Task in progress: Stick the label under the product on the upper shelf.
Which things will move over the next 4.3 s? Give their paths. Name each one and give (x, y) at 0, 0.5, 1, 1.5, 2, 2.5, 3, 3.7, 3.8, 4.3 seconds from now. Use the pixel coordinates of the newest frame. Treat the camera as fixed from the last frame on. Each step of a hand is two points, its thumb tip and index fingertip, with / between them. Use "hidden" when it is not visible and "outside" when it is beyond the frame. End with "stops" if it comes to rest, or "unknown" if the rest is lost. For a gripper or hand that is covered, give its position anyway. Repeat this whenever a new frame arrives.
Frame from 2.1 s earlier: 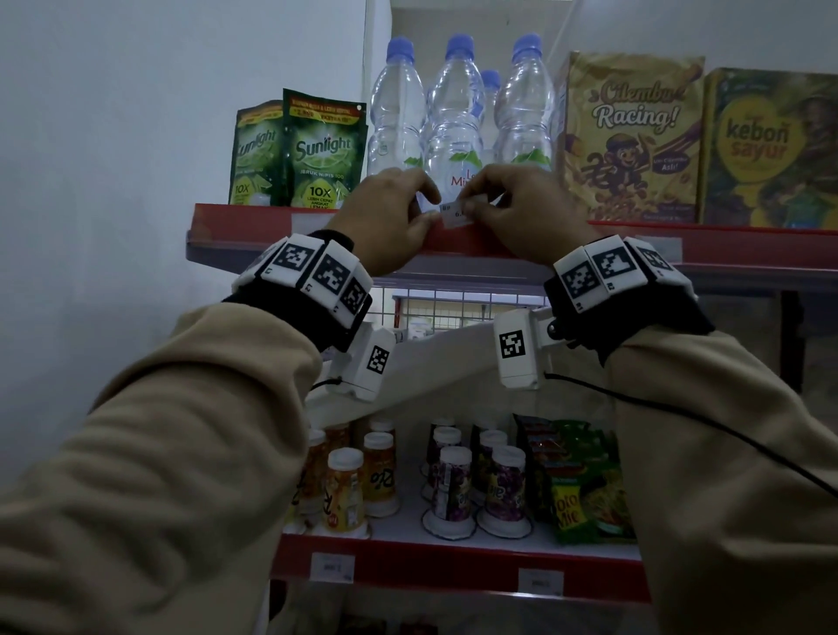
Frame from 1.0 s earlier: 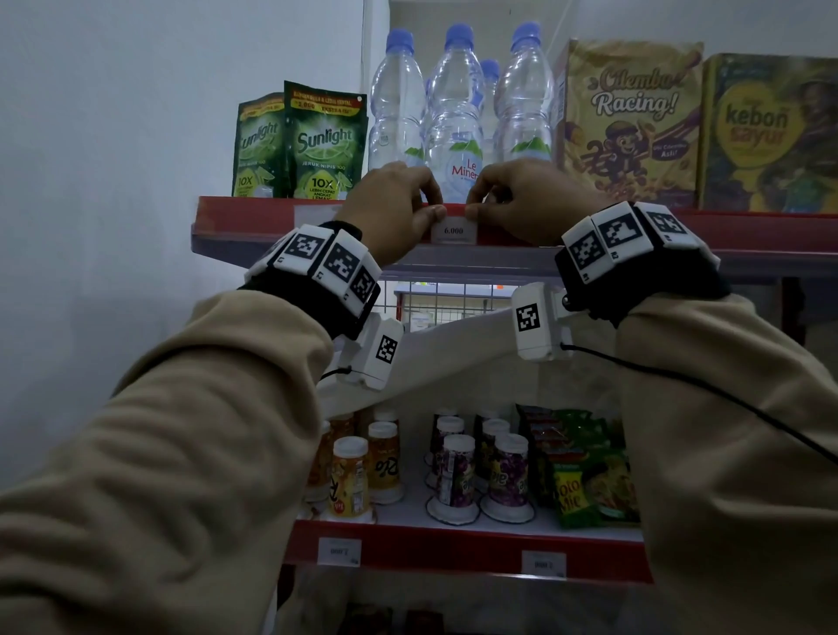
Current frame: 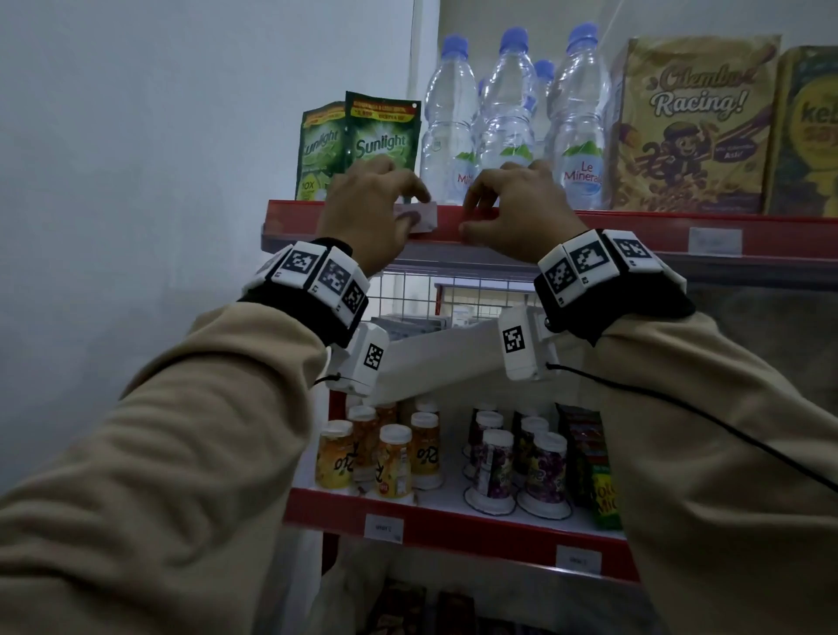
long white 2.000 price label: (415, 217) (377, 221) (367, 222) (396, 161) (382, 192) (379, 202) (348, 198) (353, 201) (351, 201) (350, 208)
left hand: (421, 213)/(425, 193) (364, 230)/(356, 196) (361, 232)/(354, 198) (352, 183)/(349, 186) (357, 204)/(353, 200) (332, 196)/(333, 195) (327, 197)/(326, 187) (329, 191)/(329, 193) stops
right hand: (458, 224)/(465, 205) (401, 230)/(425, 202) (379, 219)/(381, 204) (401, 172)/(413, 153) (377, 174)/(388, 167) (403, 189)/(403, 185) (367, 184)/(365, 179) (384, 189)/(385, 180) (384, 189)/(385, 180) (374, 210)/(386, 198)

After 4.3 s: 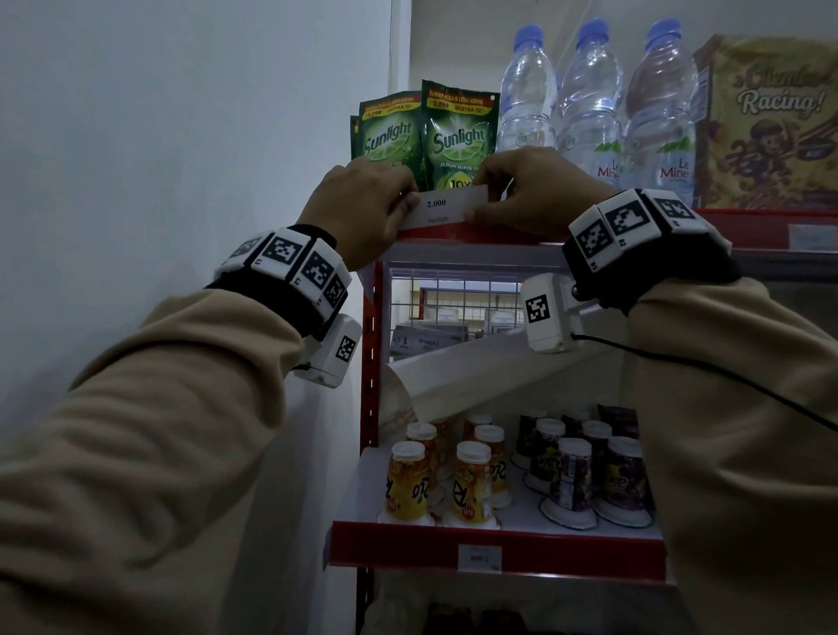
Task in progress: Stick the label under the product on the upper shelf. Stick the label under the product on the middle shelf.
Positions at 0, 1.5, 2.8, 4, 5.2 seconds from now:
long white 2.000 price label: (439, 207) (433, 224) (434, 223) hidden hidden
small white 1.000 price label: (479, 558) (479, 558) (479, 558) (473, 559) (466, 524)
left hand: (417, 190)/(408, 193) (398, 203)/(398, 193) (466, 555)/(467, 515) (448, 579)/(451, 545) (444, 541)/(438, 525)
right hand: (468, 209)/(474, 196) (475, 220)/(478, 202) (518, 564)/(514, 545) (486, 568)/(486, 543) (493, 515)/(488, 514)

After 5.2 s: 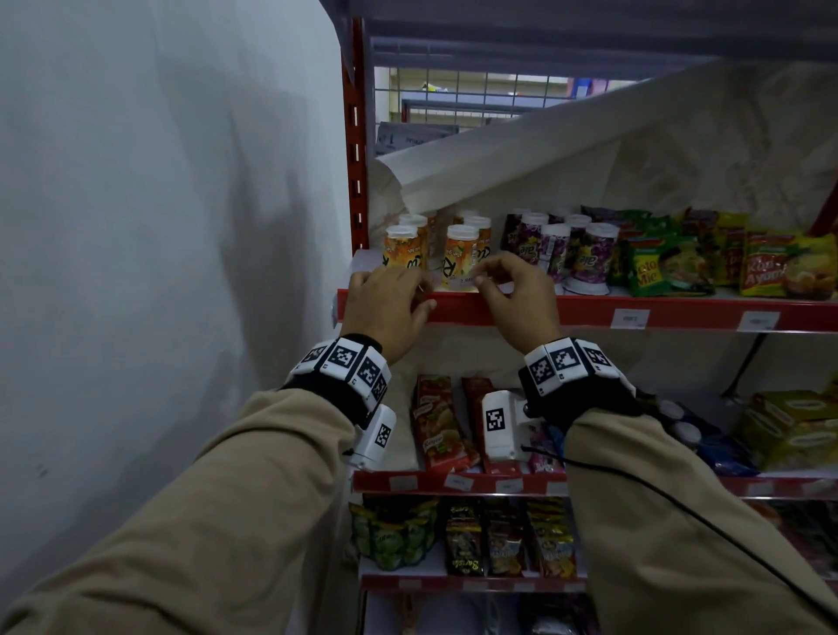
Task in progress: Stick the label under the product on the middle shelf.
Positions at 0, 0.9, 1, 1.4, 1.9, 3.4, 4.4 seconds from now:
small white 1.000 price label: (454, 287) (438, 309) stops
small white 1.000 price label: (630, 318) (630, 318) (630, 318) (630, 318) (630, 318) (631, 319) (657, 293)
left hand: (436, 298)/(430, 288) (425, 299)/(416, 296) (425, 300)/(416, 297) (427, 301)/(419, 299) (426, 299)/(413, 296) (598, 320)/(587, 295) (622, 306)/(607, 304)
right hand: (479, 277)/(474, 276) (455, 307)/(455, 299) (454, 308)/(454, 301) (455, 310)/(455, 303) (456, 310)/(454, 301) (630, 325)/(648, 307) (659, 292)/(665, 287)

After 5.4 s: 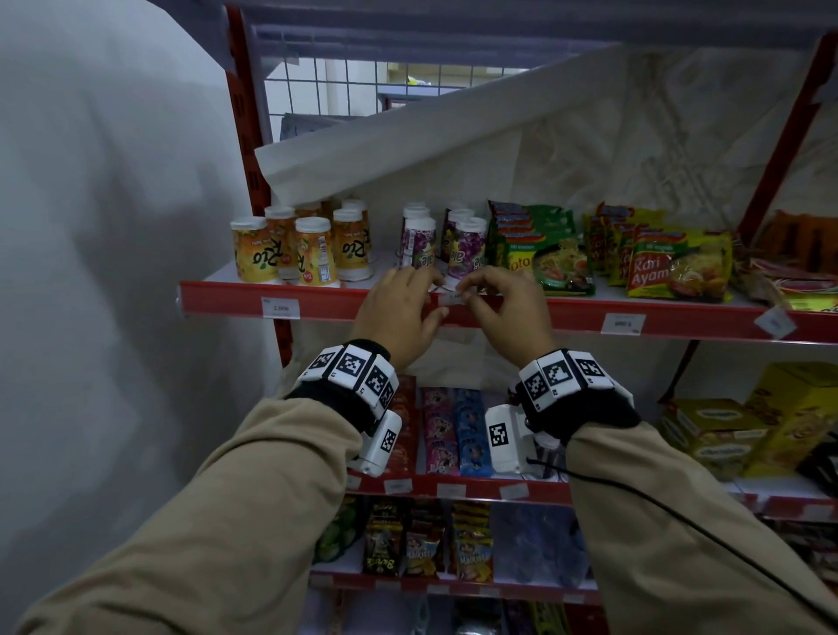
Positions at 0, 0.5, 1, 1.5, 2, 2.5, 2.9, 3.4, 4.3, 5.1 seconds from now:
small white 1.000 price label: (453, 299) (453, 310) (454, 317) stops
small white 3.000 price label: (623, 323) (623, 323) (623, 323) (623, 323) (623, 323) (623, 323) (623, 323) (622, 325) (613, 290) (579, 314)
left hand: (444, 308)/(438, 286) (441, 302)/(429, 301) (440, 304)/(428, 304) (440, 307)/(428, 305) (432, 303)/(424, 299) (483, 315)/(478, 293) (574, 326)/(579, 298) (588, 321)/(582, 312) (587, 312)/(573, 303) (559, 307)/(547, 304)
right hand: (467, 291)/(461, 289) (471, 313)/(471, 303) (468, 313)/(470, 308) (468, 314)/(472, 310) (486, 322)/(493, 309) (572, 331)/(590, 311) (617, 331)/(629, 314) (621, 328)/(625, 316) (632, 287)/(627, 287) (600, 311)/(598, 305)

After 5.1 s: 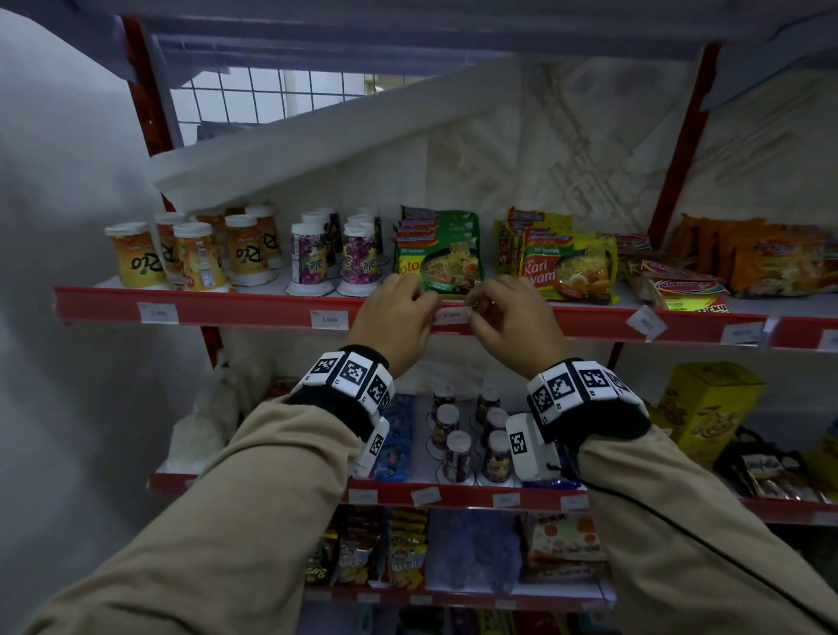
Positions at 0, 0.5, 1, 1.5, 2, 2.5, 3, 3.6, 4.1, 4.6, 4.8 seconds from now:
small creased white price label: (647, 323) (647, 323) (647, 323) (647, 323) (647, 323) (642, 324) (637, 325) (606, 308) (608, 310) (605, 317) (597, 318)
left hand: (430, 309)/(422, 307) (433, 309)/(421, 309) (434, 310)/(422, 307) (422, 311)/(417, 307) (451, 323)/(442, 303) (562, 359)/(567, 308) (601, 330)/(584, 314) (601, 310)/(580, 311) (597, 317)/(584, 316) stops
right hand: (470, 312)/(470, 307) (468, 322)/(470, 314) (469, 322)/(473, 309) (489, 328)/(493, 316) (545, 333)/(559, 315) (628, 345)/(626, 322) (651, 321)/(650, 313) (621, 316)/(626, 309) (621, 308)/(627, 302) (620, 296)/(618, 300) (610, 314)/(609, 312)

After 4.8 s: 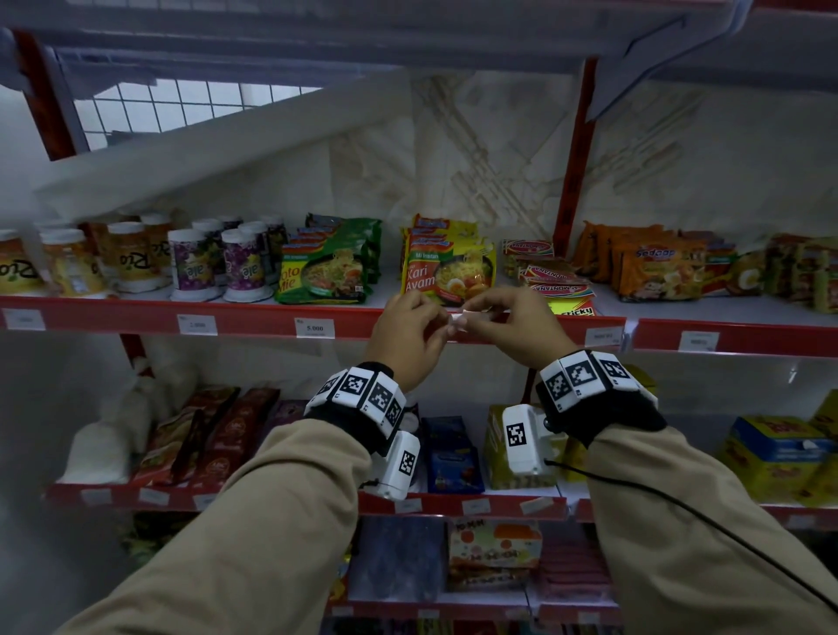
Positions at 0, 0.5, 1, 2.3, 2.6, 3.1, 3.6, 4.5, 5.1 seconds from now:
small creased white price label: (460, 321) (471, 317) (467, 321) (457, 330) (456, 332) (454, 333) (453, 332) (440, 330) (440, 330)
left hand: (451, 325)/(442, 322) (450, 324)/(443, 318) (451, 324)/(443, 320) (447, 322)/(440, 320) (441, 324)/(438, 324) (441, 324)/(438, 324) (438, 324)/(432, 323) (537, 344)/(540, 311) (573, 337)/(565, 322)
right hand: (460, 317)/(465, 315) (459, 322)/(464, 311) (468, 306)/(471, 304) (472, 331)/(476, 326) (472, 333)/(475, 326) (474, 332)/(476, 327) (477, 335)/(478, 323) (586, 340)/(600, 321) (604, 341)/(604, 324)

